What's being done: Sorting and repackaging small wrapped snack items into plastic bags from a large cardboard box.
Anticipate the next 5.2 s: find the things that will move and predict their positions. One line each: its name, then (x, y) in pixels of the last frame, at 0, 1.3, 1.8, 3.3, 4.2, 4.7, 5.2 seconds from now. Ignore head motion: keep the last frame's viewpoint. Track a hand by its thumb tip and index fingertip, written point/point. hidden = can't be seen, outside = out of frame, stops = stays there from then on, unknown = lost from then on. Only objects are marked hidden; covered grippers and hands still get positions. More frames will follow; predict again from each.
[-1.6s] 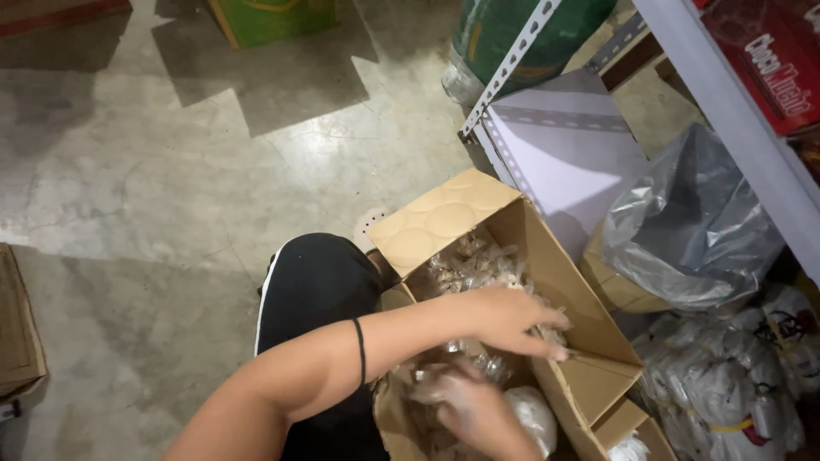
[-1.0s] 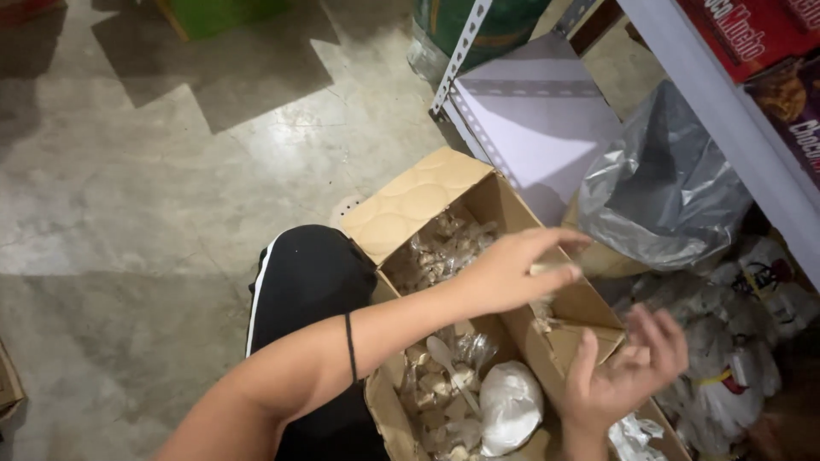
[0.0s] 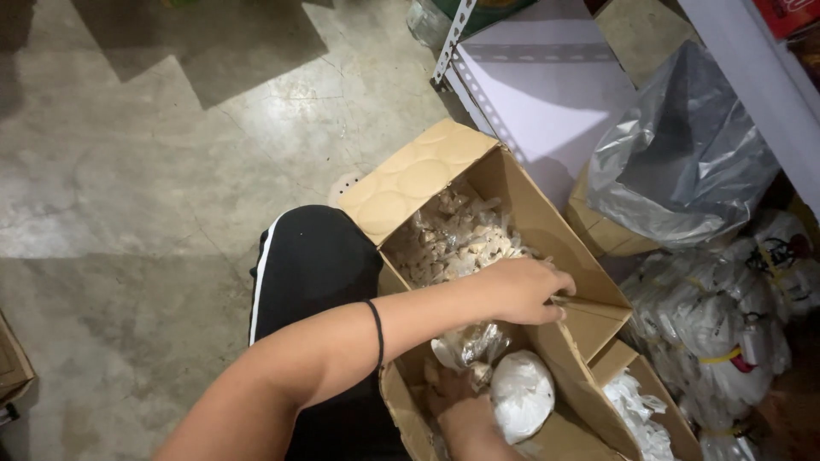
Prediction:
bunch of wrapped beige snacks: (461, 375) (541, 361) (554, 364) (641, 335) hidden hidden hidden
left hand: (560, 319)/(567, 290) (618, 314)/(622, 290) (553, 363)/(579, 321) (586, 300)/(581, 302) (586, 257)/(601, 227) (583, 289)/(613, 254) (585, 295)/(617, 264)
right hand: (439, 410)/(423, 384) (540, 381)/(543, 361) (555, 371)/(559, 345) (668, 360)/(666, 340) (492, 376)/(497, 338) (450, 391)/(445, 344) (476, 370)/(471, 355)

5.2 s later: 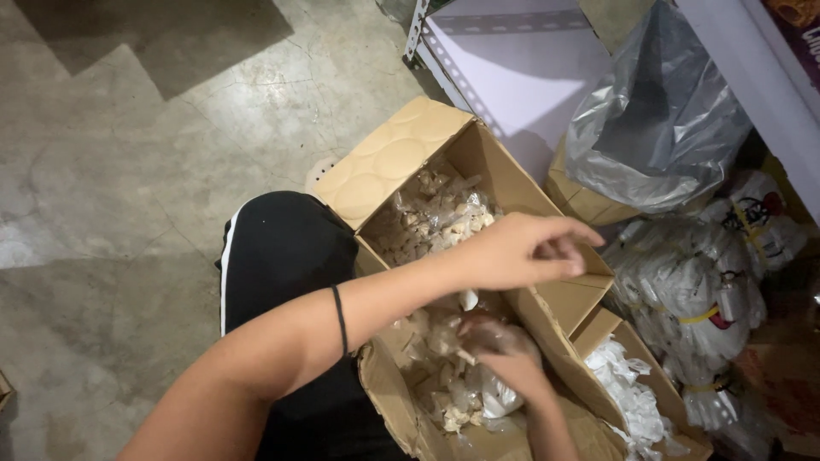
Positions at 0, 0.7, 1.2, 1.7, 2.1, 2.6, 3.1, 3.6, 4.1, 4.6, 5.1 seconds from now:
white plastic spoon: (473, 332) (473, 332) (473, 332) (473, 332) (473, 332) (473, 332) (473, 332) (473, 332) (554, 323) (648, 313) (718, 313)
empty clear plastic bag: hidden (605, 348) (627, 330) (633, 305) (629, 309) (638, 323) hidden hidden hidden hidden hidden
wrapped beige snack: (487, 336) (560, 355) (572, 309) (604, 270) hidden hidden hidden hidden hidden hidden hidden
left hand: (565, 268)/(595, 234) (531, 369)/(578, 298) (582, 283)/(586, 283) (581, 266)/(621, 226) (585, 291)/(621, 265) (547, 293)/(550, 268) (544, 303)/(561, 276) (541, 293)/(558, 274) (545, 295)/(553, 273) (566, 292)/(556, 277) (557, 303)/(562, 274)
right hand: (467, 352)/(461, 337) (583, 353)/(580, 339) (623, 324)/(620, 322) (655, 321)/(639, 287) (652, 323)/(639, 283) (662, 317)/(663, 307) (727, 330)/(735, 324) (561, 381)/(563, 364) (470, 338)/(478, 329) (689, 353)/(678, 344) (695, 325)/(690, 327)

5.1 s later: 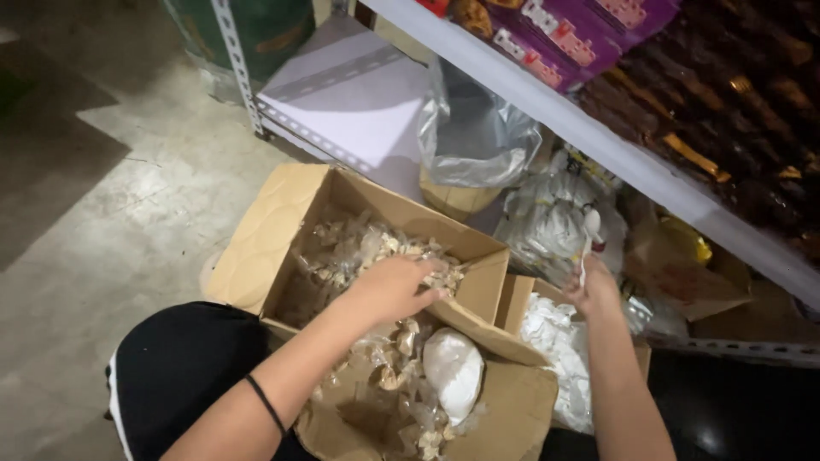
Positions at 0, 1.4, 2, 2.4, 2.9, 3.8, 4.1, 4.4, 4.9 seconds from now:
white plastic spoon: (588, 241) (587, 210) stops
wrapped beige snack: hidden hidden hidden hidden hidden (456, 272) (463, 267) (467, 262) (449, 247)
left hand: (440, 297)/(438, 269) (423, 297)/(422, 276) (421, 301)/(424, 277) (445, 304)/(461, 281) (444, 336)/(466, 316) (451, 298)/(458, 258) (439, 272)/(453, 261) (426, 231)/(433, 208) (449, 272)/(458, 243)
right hand: (583, 257)/(580, 259) (383, 364)/(371, 312) (379, 387)/(379, 380) (381, 373)/(370, 351) (377, 341)/(367, 316) (455, 283)/(453, 267) (462, 277)/(460, 266) (465, 272)/(462, 263) (460, 267)/(453, 252)

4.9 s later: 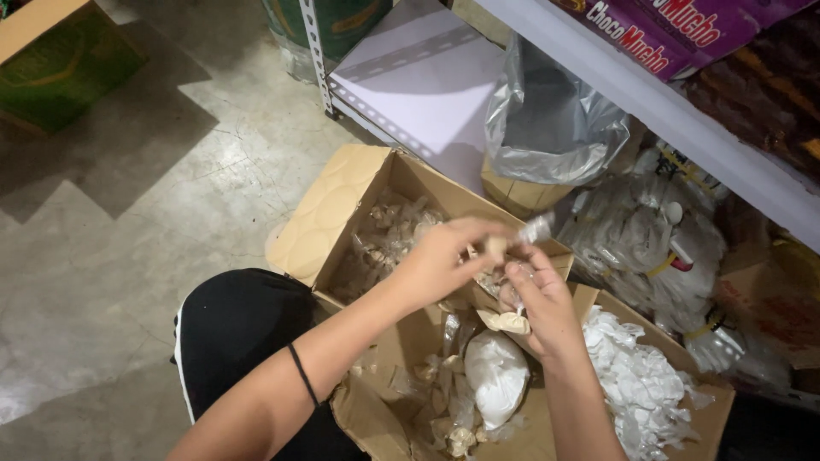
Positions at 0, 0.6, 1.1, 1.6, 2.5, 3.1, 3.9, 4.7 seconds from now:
wrapped beige snack: (507, 321) (541, 308) (545, 277) hidden hidden hidden hidden hidden
left hand: (499, 270)/(513, 241) (501, 320)/(528, 265) (494, 257)/(512, 218) (495, 267)/(506, 254) (508, 281)/(518, 264) (517, 293)/(542, 274) (483, 242)/(498, 204) (494, 286)/(503, 264)
right hand: (512, 266)/(506, 250) (591, 254)/(582, 251) (604, 252)/(598, 256) (447, 347)/(449, 331) (437, 360)/(439, 354) (521, 314)/(530, 305) (518, 279)/(524, 255) (424, 356)/(405, 318)

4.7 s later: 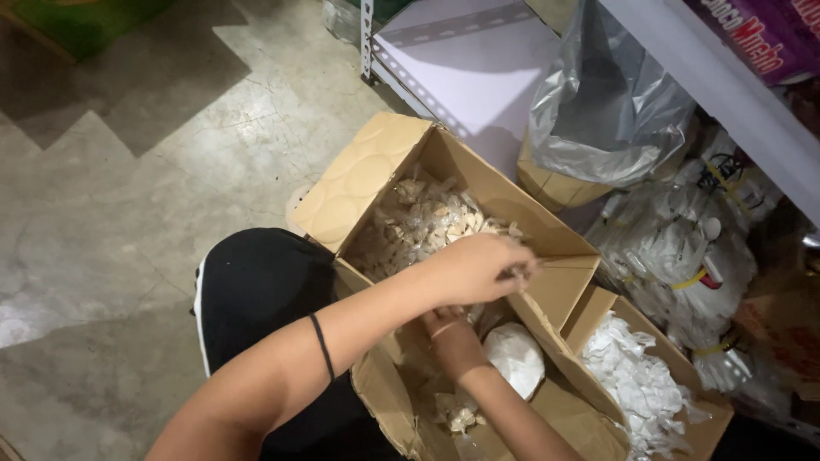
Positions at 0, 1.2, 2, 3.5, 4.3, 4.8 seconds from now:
large bag of white powder: (515, 359) (515, 359) (515, 359) (515, 359) (485, 373) (479, 365)
left hand: (529, 285)/(541, 264) (474, 289)/(481, 280) (486, 284)/(487, 266) (484, 262)/(508, 229) (492, 259)/(506, 234) (494, 258)/(508, 231)
right hand: (434, 342)/(420, 302) (380, 355)/(366, 329) (376, 372)/(360, 352) (551, 235)/(548, 216) (483, 328)/(477, 322) (479, 342)/(470, 339)

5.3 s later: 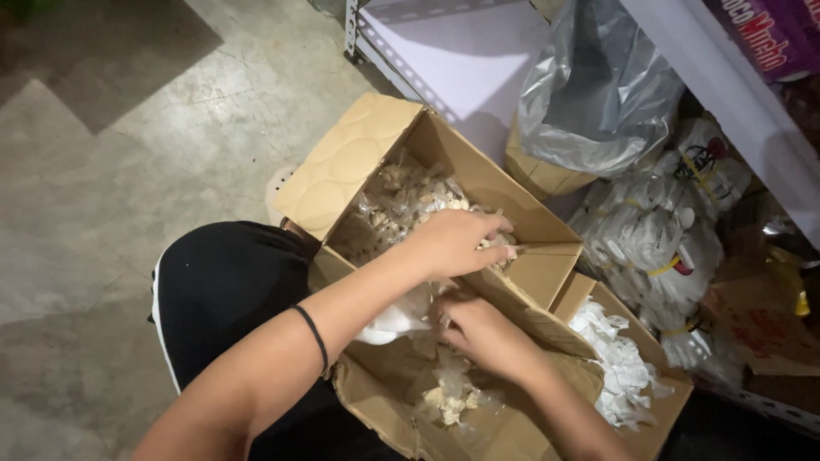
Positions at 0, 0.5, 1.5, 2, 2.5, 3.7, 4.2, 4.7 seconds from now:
small white packet: hidden hidden (457, 346) (501, 325) (484, 324) (472, 314) (474, 317) (473, 307)
left hand: (506, 255)/(506, 227) (499, 256)/(503, 225) (510, 260)/(513, 233) (502, 303)/(521, 283) (498, 305)/(500, 300) (477, 283)/(482, 271) (476, 290)/(492, 277) (497, 285)/(510, 282)
right hand: (442, 330)/(437, 318) (489, 390)/(469, 397) (460, 349)/(458, 335) (500, 307)/(479, 299) (494, 295)/(459, 294) (473, 340)/(455, 305) (469, 341)/(454, 299) (485, 336)/(450, 286)

